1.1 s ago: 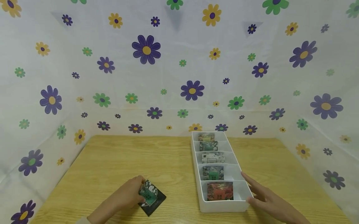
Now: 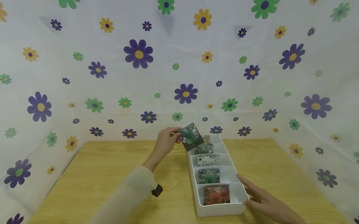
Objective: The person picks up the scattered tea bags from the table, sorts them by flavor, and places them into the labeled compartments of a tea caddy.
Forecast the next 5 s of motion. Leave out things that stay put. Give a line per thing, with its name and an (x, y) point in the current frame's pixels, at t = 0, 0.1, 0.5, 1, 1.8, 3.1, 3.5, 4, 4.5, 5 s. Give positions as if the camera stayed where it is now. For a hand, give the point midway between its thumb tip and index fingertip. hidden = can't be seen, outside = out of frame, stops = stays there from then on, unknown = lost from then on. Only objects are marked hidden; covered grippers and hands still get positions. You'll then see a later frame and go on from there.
dark tea bag with teal label: (191, 136) (194, 136) (201, 141) (202, 141) (206, 149) stops
tea bag with light green label: hidden hidden hidden hidden hidden hidden (199, 138) (192, 127) (200, 132) (203, 140)
left hand: (182, 131) (185, 131) (193, 135) (195, 135) (200, 144) (198, 140) (194, 130) (184, 120) (193, 123) (199, 133)

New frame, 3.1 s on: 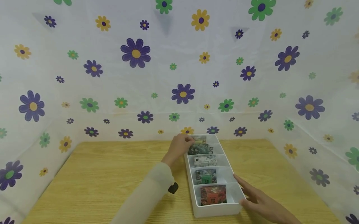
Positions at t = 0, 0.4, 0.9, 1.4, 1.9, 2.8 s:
tea bag with light green label: hidden (196, 138) (189, 128) (197, 132) (200, 140) (197, 141)
left hand: (195, 141) (190, 130) (181, 120) (190, 123) (196, 133) (185, 133)

